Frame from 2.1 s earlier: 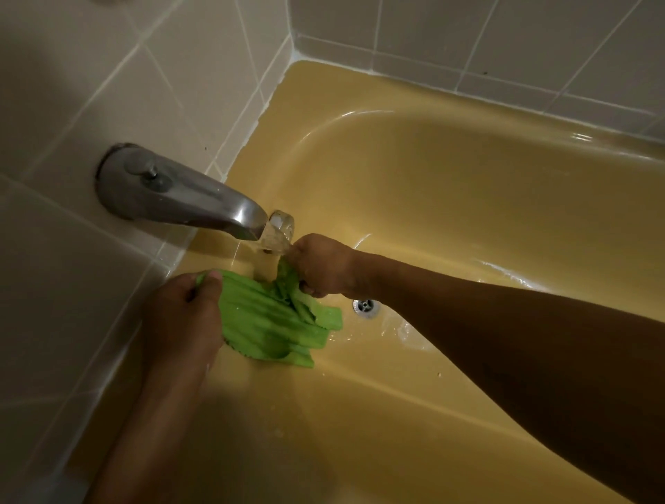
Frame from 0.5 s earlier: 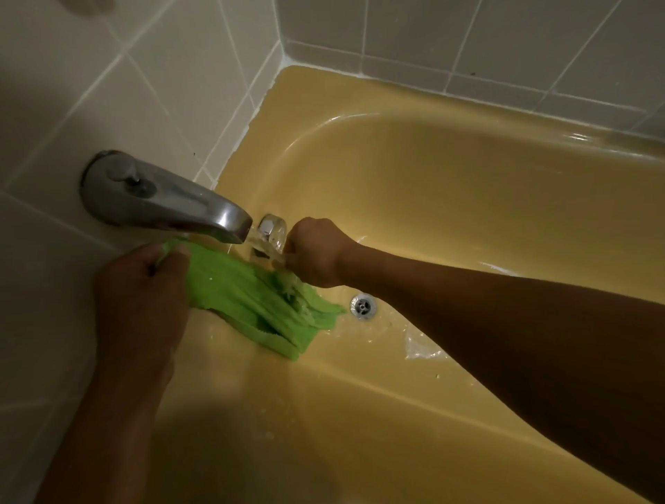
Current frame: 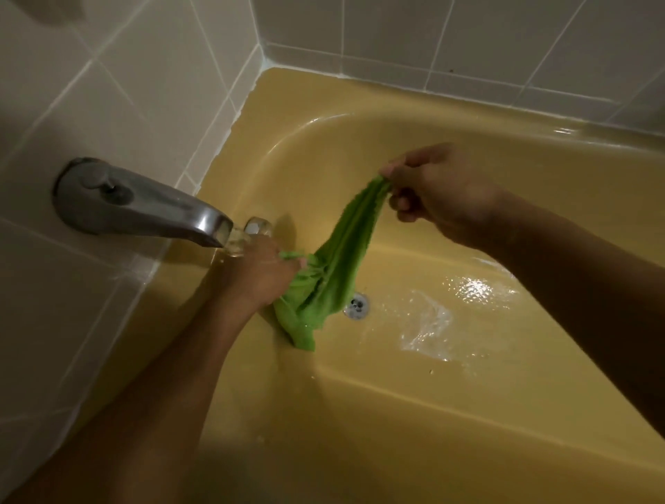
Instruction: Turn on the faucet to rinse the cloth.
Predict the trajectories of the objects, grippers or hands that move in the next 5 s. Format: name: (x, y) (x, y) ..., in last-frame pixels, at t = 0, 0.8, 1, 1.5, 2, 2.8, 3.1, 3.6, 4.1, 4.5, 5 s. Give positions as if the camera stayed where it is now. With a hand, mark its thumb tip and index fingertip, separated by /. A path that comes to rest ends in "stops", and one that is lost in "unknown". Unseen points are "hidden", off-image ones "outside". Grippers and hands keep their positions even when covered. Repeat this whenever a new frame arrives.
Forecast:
green cloth: (332, 270) (380, 311) (376, 325) (322, 310) (292, 302) (306, 285) (318, 279) (316, 280) (276, 263) (300, 250) (320, 232)
left hand: (303, 252)/(281, 252) (383, 239)/(370, 263) (364, 270)/(366, 277) (305, 271)/(316, 278) (274, 250)/(284, 249) (279, 246)/(282, 236) (296, 244)/(285, 256) (291, 258)/(301, 240) (290, 292)/(279, 232) (322, 263)/(299, 241) (306, 262)/(304, 241)
right hand: (386, 175)/(384, 187) (389, 262)/(379, 263) (376, 285)/(365, 280) (338, 287)/(315, 266) (333, 280)/(338, 275) (334, 271)/(334, 255) (363, 246)/(366, 244) (291, 241)/(298, 246) (286, 254)/(279, 252) (313, 240)/(305, 240) (362, 222)/(346, 222)

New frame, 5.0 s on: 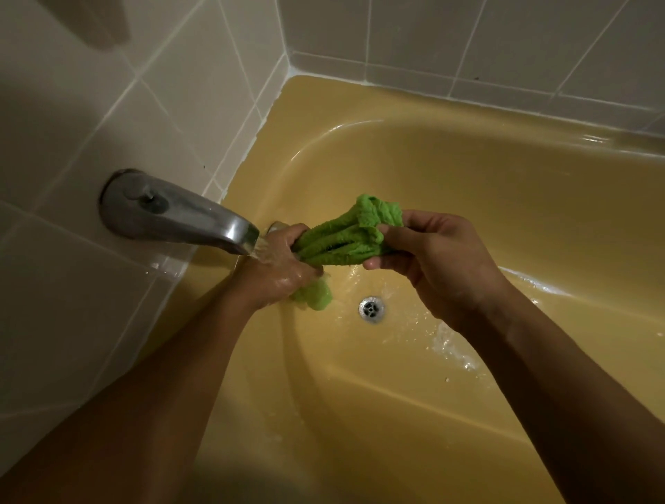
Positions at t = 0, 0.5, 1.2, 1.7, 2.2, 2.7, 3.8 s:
green cloth: (341, 241) (364, 248) (306, 271) (333, 266) (312, 284) (296, 278) (342, 278)
left hand: (327, 270)/(325, 248) (327, 280)/(325, 258) (300, 284)/(301, 230) (333, 283)/(325, 248) (323, 271)/(306, 255) (289, 218)/(290, 237) (324, 292)/(322, 272)
right hand: (383, 233)/(368, 233) (437, 228)/(425, 232) (323, 277)/(311, 250) (362, 259)/(347, 248) (337, 266)/(335, 261) (287, 325)/(296, 271) (340, 289)/(339, 272)

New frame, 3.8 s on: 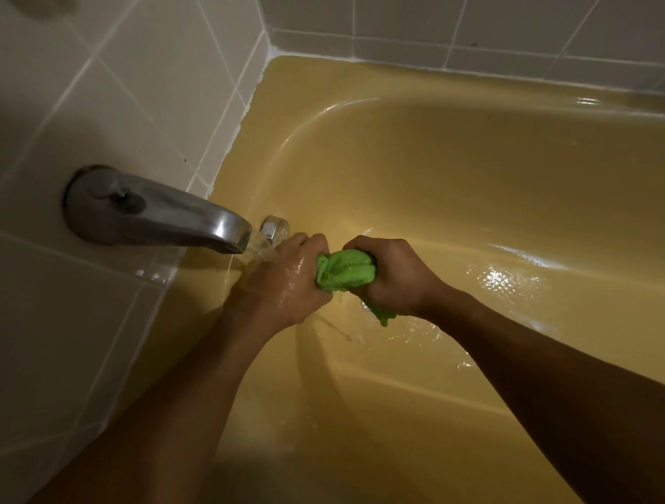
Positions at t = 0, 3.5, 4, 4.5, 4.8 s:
green cloth: (345, 270) (323, 269) (314, 326) (324, 281) (339, 270)
right hand: (344, 283)/(342, 265) (331, 238)/(313, 244) (298, 239)/(294, 271) (347, 265)/(337, 270) (376, 254)/(380, 274)

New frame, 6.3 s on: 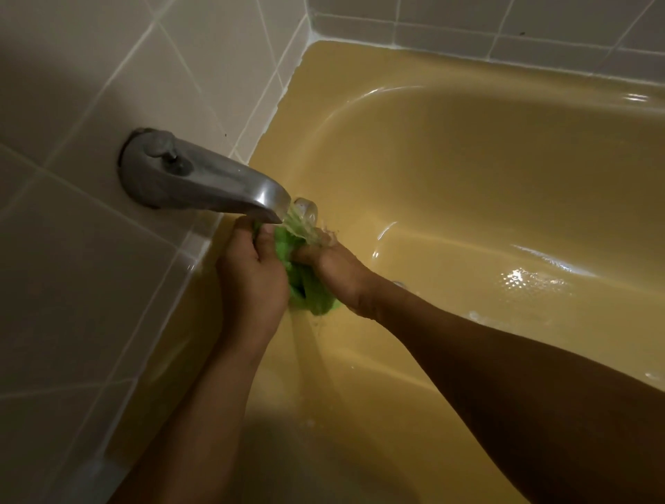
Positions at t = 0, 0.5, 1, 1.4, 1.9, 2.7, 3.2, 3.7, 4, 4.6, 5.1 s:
green cloth: (296, 270) (336, 278) (365, 269) (370, 279) (379, 255) (381, 226) (407, 219) (404, 234) (379, 249) (376, 235) (391, 226)
left hand: (261, 227)/(273, 223) (325, 208)/(328, 225) (335, 207)/(342, 237) (372, 259)/(345, 231) (356, 240)/(363, 207) (387, 262)/(371, 262) (391, 256)/(378, 258) (367, 267)/(354, 244) (356, 262)/(370, 241) (357, 265)/(349, 248) (360, 256)/(354, 225)
right hand: (291, 250)/(282, 258) (336, 230)/(346, 262) (393, 247)/(383, 253) (398, 267)/(403, 253) (367, 225)/(364, 224) (416, 200)/(392, 204) (447, 191)/(429, 193) (454, 203)/(441, 176) (390, 273)/(379, 205) (428, 216)/(403, 207) (455, 214)/(438, 200)

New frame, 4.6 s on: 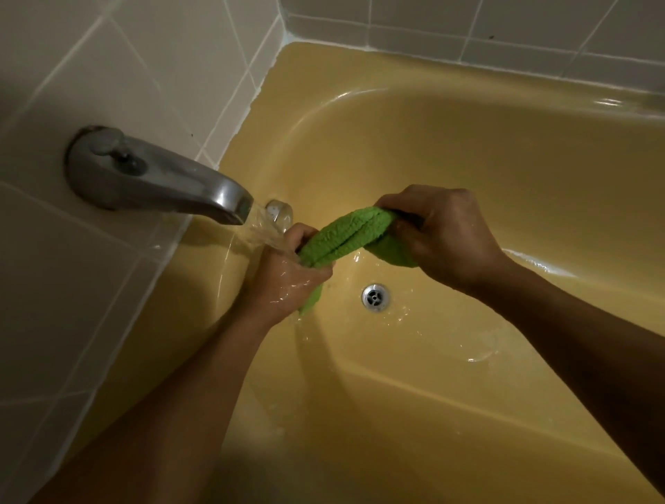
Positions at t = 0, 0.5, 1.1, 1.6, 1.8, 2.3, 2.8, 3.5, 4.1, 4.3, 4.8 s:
green cloth: (348, 236) (363, 227) (370, 229) (397, 224) (400, 223) (395, 231) (377, 251) (389, 223) (392, 232) (393, 230) (369, 247)
left hand: (331, 267)/(323, 250) (334, 258)/(327, 227) (337, 255)/(321, 245) (326, 271)/(325, 258) (334, 264)/(329, 253) (329, 260)/(320, 272) (383, 298)/(360, 253) (349, 252)/(341, 246) (347, 264)/(338, 252) (342, 248)/(337, 232) (298, 220)/(297, 239)
right hand: (397, 217)/(373, 207) (426, 215)/(409, 201) (429, 217)/(411, 205) (473, 207)/(462, 190) (477, 208)/(469, 192) (460, 223)/(446, 208) (404, 228)/(385, 213) (452, 210)/(443, 195) (460, 209)/(449, 197) (465, 223)/(452, 212) (427, 238)/(414, 228)

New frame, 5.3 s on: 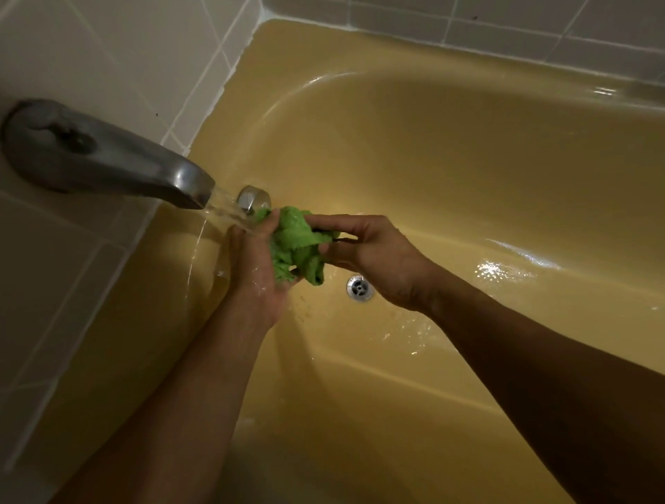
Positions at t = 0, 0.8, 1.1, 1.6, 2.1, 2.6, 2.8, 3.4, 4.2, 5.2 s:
green cloth: (296, 244) (298, 237) (297, 234) (312, 246) (306, 215) (304, 285) (309, 287) (277, 238) (71, 265) (116, 271)
left hand: (275, 209)/(295, 216) (269, 182)/(275, 209) (270, 211)/(297, 225) (292, 231)/(303, 250) (287, 190)/(293, 194) (259, 201)/(274, 211) (271, 206)/(283, 212) (225, 200)/(223, 207) (23, 161)/(20, 77) (71, 191)/(99, 146)
right hand: (324, 249)/(308, 223) (309, 213)/(292, 213) (314, 218)/(298, 237) (321, 234)/(319, 261) (310, 193)/(296, 194) (299, 208)/(297, 239) (309, 210)/(304, 240) (285, 172)/(283, 163) unknown

